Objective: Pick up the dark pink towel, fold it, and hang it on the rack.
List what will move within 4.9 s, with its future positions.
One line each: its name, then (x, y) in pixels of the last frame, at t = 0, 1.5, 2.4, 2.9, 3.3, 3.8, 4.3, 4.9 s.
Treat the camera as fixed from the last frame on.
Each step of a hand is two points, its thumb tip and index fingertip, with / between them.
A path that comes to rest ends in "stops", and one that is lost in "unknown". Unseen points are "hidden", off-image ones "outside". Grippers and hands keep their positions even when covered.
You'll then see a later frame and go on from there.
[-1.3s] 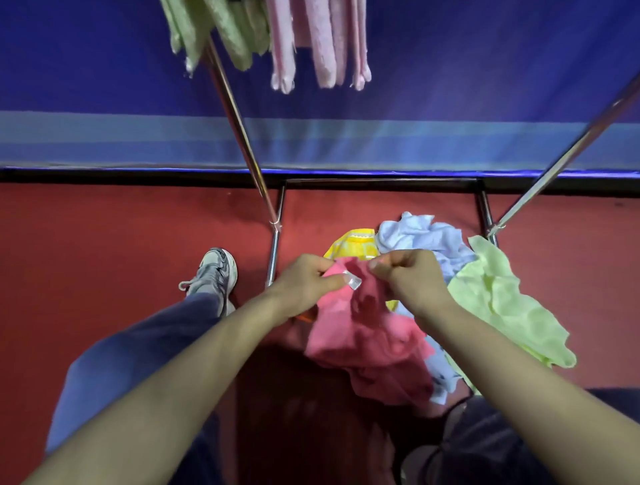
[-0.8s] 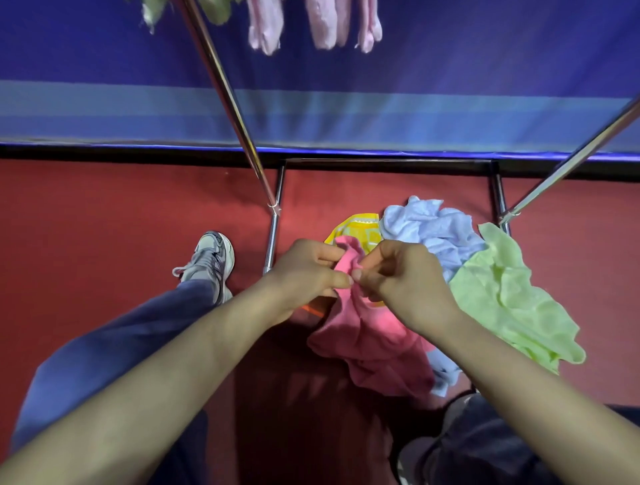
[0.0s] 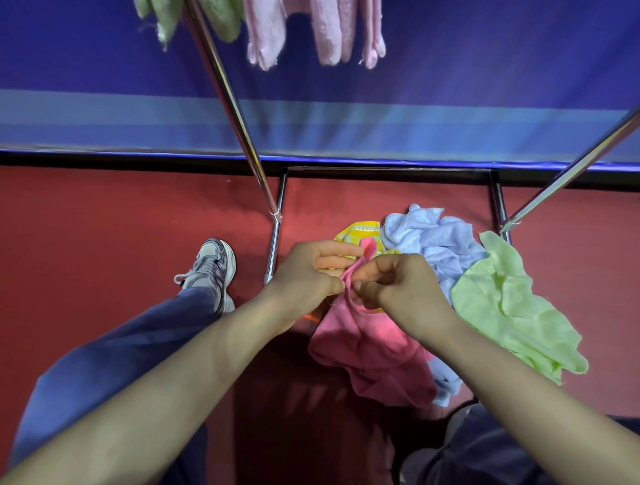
dark pink towel: (370, 348) (374, 352) (371, 345) (370, 346) (371, 346) (371, 346) (372, 340) (353, 329)
left hand: (336, 292)/(355, 254) (351, 283)/(370, 245) (349, 275)/(354, 257) (344, 280)/(362, 256) (348, 278)/(364, 251) (345, 279)/(362, 253) (341, 267)/(357, 248) (308, 230)/(325, 224)
right hand: (361, 286)/(354, 288) (355, 275)/(368, 281) (359, 274)/(365, 268) (353, 272)/(364, 271) (355, 272)/(364, 270) (349, 272)/(365, 272) (360, 278)/(362, 274) (375, 280)/(369, 267)

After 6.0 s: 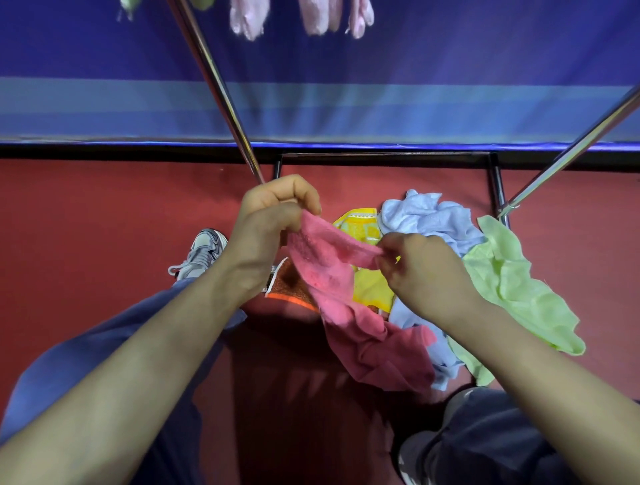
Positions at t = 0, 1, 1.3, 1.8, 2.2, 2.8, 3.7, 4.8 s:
dark pink towel: (350, 318) outside hidden hidden hidden hidden hidden hidden

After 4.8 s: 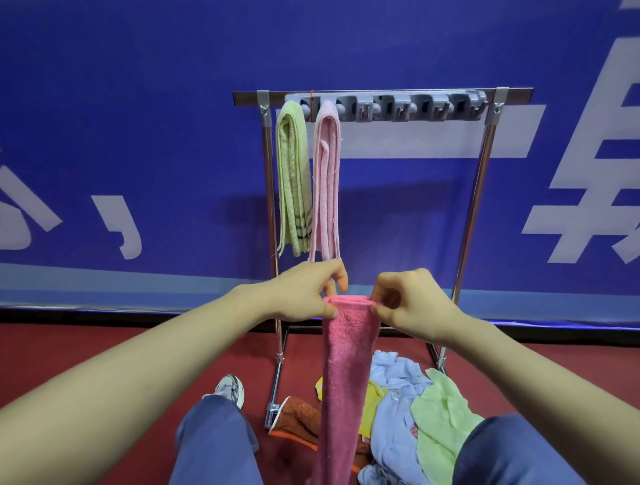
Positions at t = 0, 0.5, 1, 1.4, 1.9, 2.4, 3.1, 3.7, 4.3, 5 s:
dark pink towel: (346, 385) (347, 386) (348, 387) (350, 387) (351, 384) (359, 362) (366, 369) (351, 361) (360, 331) (342, 345)
left hand: (335, 314)/(341, 290) (334, 307)/(343, 292) (332, 306)/(336, 296) (331, 307)/(329, 299) (337, 306)/(353, 299) (340, 264)/(365, 262) (357, 365)/(364, 358) (342, 335)/(346, 328) (356, 343)/(358, 349) (327, 310)/(344, 324)
right hand: (378, 307)/(377, 308) (376, 303)/(377, 303) (374, 302)/(377, 302) (375, 301)/(379, 301) (378, 294)/(372, 289) (369, 290)/(362, 283) (372, 297)/(364, 290) (362, 324)/(341, 341) (376, 305)/(366, 302) (345, 340)/(336, 342)

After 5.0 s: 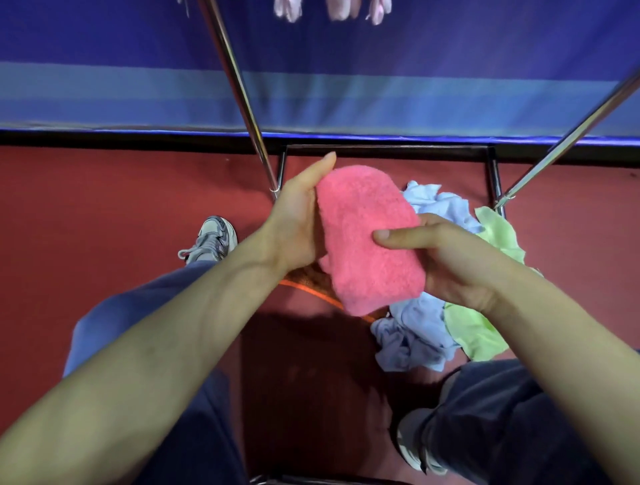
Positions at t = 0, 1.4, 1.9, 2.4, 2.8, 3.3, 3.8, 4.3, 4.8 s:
dark pink towel: (368, 240) (361, 247) (375, 228) (387, 222) (381, 218) (389, 232) (387, 233) stops
right hand: (376, 241)/(355, 236) (364, 256)/(346, 222) (384, 225)/(395, 203) (402, 197)/(409, 178) (400, 192)/(399, 180) (396, 200)/(405, 193) (396, 204)/(409, 190) (397, 199)/(410, 193) (396, 197)/(408, 194)

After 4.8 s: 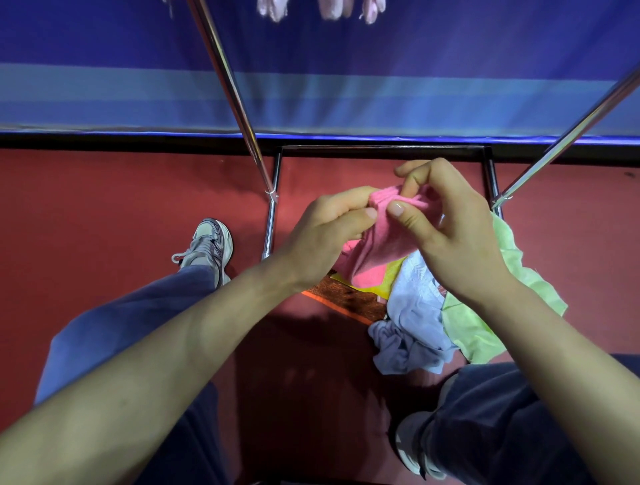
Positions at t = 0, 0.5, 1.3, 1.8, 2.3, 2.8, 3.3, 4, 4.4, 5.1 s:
dark pink towel: (380, 240) (378, 232) (397, 213) (389, 197) (426, 209) (393, 221) (386, 202) (377, 220) (377, 223) (389, 262)
left hand: (378, 210)/(397, 203) (360, 200)/(357, 205) (389, 231)/(375, 230) (355, 161)/(371, 162) (423, 276)/(433, 256) (364, 196)/(399, 187) (378, 209)/(418, 195) (377, 217)/(419, 209) (380, 220)/(413, 200) (387, 226)/(421, 218)
right hand: (392, 202)/(405, 198) (407, 204)/(416, 200) (412, 181)/(427, 177) (409, 217)/(382, 224) (442, 167)/(422, 159) (452, 159)/(453, 171) (387, 216)/(394, 199) (388, 242)/(390, 204) (393, 240)/(386, 201) (383, 201)/(382, 203)

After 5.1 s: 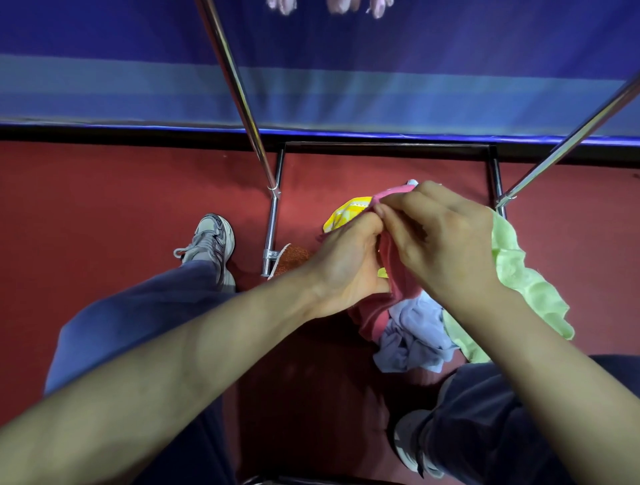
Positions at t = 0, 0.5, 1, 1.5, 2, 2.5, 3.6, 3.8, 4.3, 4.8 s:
dark pink towel: (392, 260) (383, 196) (369, 185) (368, 182) (358, 175) (357, 176) (372, 173) (401, 159) outside hidden
left hand: (391, 224)/(425, 216) (366, 193)/(411, 199) (337, 169)/(381, 158) (334, 170)/(377, 161) (317, 158)/(359, 148) (321, 156)/(362, 149) (335, 157)/(383, 148) (350, 145)/(418, 122) (368, 238)/(469, 225) unknown
right hand: (387, 198)/(386, 201) (391, 221)/(376, 211) (382, 244)/(396, 224) (387, 240)/(397, 219) (399, 226)/(402, 213) (396, 232)/(403, 221) (375, 226)/(416, 212) (411, 211)/(451, 193) unknown

